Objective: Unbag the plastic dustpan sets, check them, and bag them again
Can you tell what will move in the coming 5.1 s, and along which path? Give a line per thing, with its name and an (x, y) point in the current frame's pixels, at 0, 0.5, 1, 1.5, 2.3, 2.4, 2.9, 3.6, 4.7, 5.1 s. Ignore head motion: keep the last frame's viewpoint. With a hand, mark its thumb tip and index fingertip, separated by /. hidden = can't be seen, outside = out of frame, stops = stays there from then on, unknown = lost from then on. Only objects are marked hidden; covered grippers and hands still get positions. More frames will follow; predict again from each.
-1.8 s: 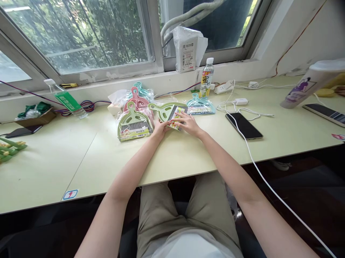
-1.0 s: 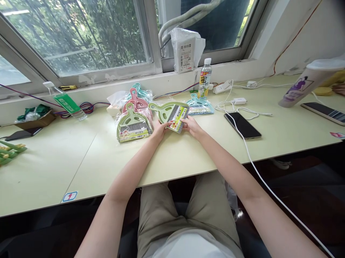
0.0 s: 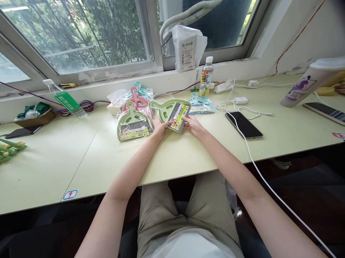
green dustpan and brush set: (173, 113) (173, 113) (174, 113) (174, 113) (175, 113) (175, 113) (182, 108) (185, 107) (188, 104) (184, 109)
clear plastic bag: hidden hidden hidden hidden hidden hidden (157, 108) (158, 105) (149, 96) (151, 104)
colorful paper label card: (181, 117) (181, 117) (181, 117) (181, 117) (182, 116) (182, 116) (189, 111) (192, 110) (194, 109) (190, 113)
left hand: (175, 122)/(170, 116) (175, 122)/(169, 115) (175, 122)/(170, 115) (175, 122)/(170, 115) (176, 123)/(171, 115) (175, 121)/(171, 115) (170, 122)/(174, 119) (170, 126)/(171, 118) (155, 98)/(156, 96) unknown
right hand: (181, 117)/(180, 116) (182, 116)/(181, 116) (183, 115)/(181, 117) (182, 118)/(181, 116) (183, 118)/(182, 116) (183, 117)/(182, 116) (190, 114)/(190, 112) (193, 113)/(194, 111) (195, 111)/(197, 110) (191, 114)/(193, 112)

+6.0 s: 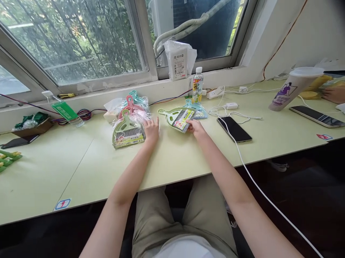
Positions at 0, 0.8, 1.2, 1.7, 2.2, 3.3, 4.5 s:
green dustpan and brush set: (179, 118) (174, 122) (171, 120) (171, 116) (172, 114) (175, 108) (175, 109)
clear plastic bag: (142, 120) (141, 119) (148, 114) (156, 107) (160, 103) (168, 99) (169, 101)
colorful paper label card: (185, 120) (180, 123) (178, 121) (177, 119) (179, 117) (182, 114) (183, 115)
left hand: (158, 128)/(158, 117) (151, 124)/(153, 122) (155, 121)/(158, 115) (162, 120)/(168, 113) (162, 117)/(158, 106) (170, 115)/(172, 115) (173, 118)/(175, 116)
right hand: (186, 121)/(187, 120) (182, 124)/(181, 122) (179, 122)/(178, 120) (176, 120)/(177, 118) (176, 118)/(178, 117) (180, 115)/(181, 114) (182, 115)/(185, 108)

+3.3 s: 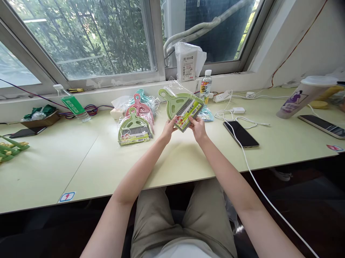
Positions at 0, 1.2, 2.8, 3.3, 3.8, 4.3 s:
green dustpan and brush set: (183, 108) (183, 109) (185, 108) (169, 119) (170, 118) (184, 110)
clear plastic bag: (177, 99) (178, 101) (182, 102) (166, 115) (168, 114) (182, 108)
colorful paper label card: (190, 115) (190, 115) (192, 115) (178, 124) (179, 123) (189, 117)
left hand: (177, 115)/(179, 116) (180, 118)/(182, 117) (182, 119)/(186, 117) (151, 108)/(164, 107) unknown
right hand: (188, 115)/(188, 115) (190, 116)/(193, 109) (190, 116)/(193, 112) (180, 124)/(181, 118) (180, 123)/(181, 117) (188, 119)/(191, 114)

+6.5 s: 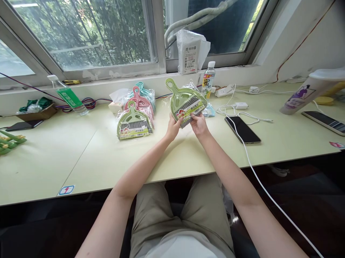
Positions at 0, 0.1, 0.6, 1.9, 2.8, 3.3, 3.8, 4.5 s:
green dustpan and brush set: (187, 103) (187, 103) (187, 103) (169, 108) (180, 111) (180, 112) (186, 108) (182, 108)
clear plastic bag: (187, 102) (187, 103) (187, 102) (169, 108) (180, 111) (180, 112) (186, 108) (180, 108)
colorful paper label card: (191, 111) (192, 111) (192, 110) (173, 115) (183, 118) (183, 120) (186, 116) (181, 117)
left hand: (183, 117)/(178, 111) (183, 117)/(178, 111) (185, 117)/(178, 110) (164, 115)/(162, 113) (176, 122)/(176, 118) (176, 120)/(176, 117) (180, 122)/(177, 114) (170, 118)/(170, 114)
right hand: (190, 113)/(194, 106) (190, 113)/(194, 107) (191, 111)/(193, 107) (193, 120)/(188, 109) (196, 111)/(193, 108) (193, 115)/(193, 109) (200, 113)/(202, 108) (184, 119)/(193, 109)

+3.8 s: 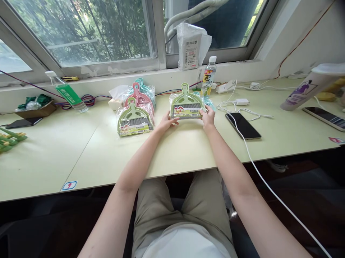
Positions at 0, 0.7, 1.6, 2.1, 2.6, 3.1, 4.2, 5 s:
green dustpan and brush set: (187, 105) (182, 105) (200, 102) (198, 103) (179, 101) (176, 99) stops
clear plastic bag: (187, 105) (181, 104) (200, 102) (198, 103) (179, 101) (176, 99) stops
colorful paper label card: (187, 113) (182, 114) (199, 108) (197, 109) (178, 106) (177, 104) stops
bagged blue dustpan set: (208, 104) (208, 104) hidden hidden (173, 95) hidden hidden hidden
left hand: (180, 118)/(177, 110) (170, 114)/(170, 111) (176, 116)/(177, 115) (177, 119)/(179, 118) (176, 120)/(179, 119) (171, 117)/(172, 114) (174, 120)/(177, 119) (174, 120)/(177, 120)
right hand: (201, 110)/(203, 104) (185, 115)/(194, 105) (205, 108)/(211, 103) (205, 108)/(213, 102) (186, 105)/(192, 99) (192, 110)/(190, 105) (186, 117)/(180, 113) (188, 104)/(190, 105)

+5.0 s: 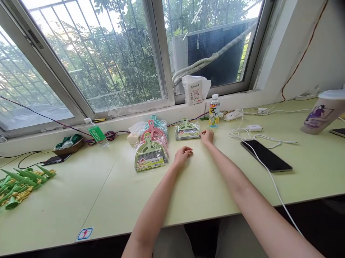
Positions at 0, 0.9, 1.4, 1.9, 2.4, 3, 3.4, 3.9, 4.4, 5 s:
green dustpan and brush set: (188, 130) (195, 149) (188, 146) (186, 144) (191, 145) (196, 142) (210, 136) (214, 133) (197, 143) (204, 152)
clear plastic bag: (188, 130) (196, 149) (189, 147) (188, 145) (192, 145) (191, 142) (189, 133) (171, 137) (179, 145) (179, 145)
colorful paper label card: (188, 135) (200, 156) (193, 155) (191, 150) (197, 151) (204, 146) (216, 141) (219, 140) (206, 146) (225, 137)
left hand: (189, 152)/(192, 151) (188, 146)/(179, 141) (179, 144)/(175, 140) (174, 142)/(176, 140) (175, 143)/(177, 139) (179, 141)/(180, 140) (178, 141)/(180, 140) (177, 143)/(177, 141) (191, 146)/(192, 145) (195, 149)/(196, 147)
right hand: (201, 134)/(203, 134) (211, 139)/(208, 136) (199, 144)/(199, 152) (197, 146)/(200, 144) (202, 145)/(205, 145) (203, 144)/(206, 139) (216, 138)/(219, 135) (221, 139)/(224, 134) (207, 142)/(208, 140) (232, 134)/(226, 133)

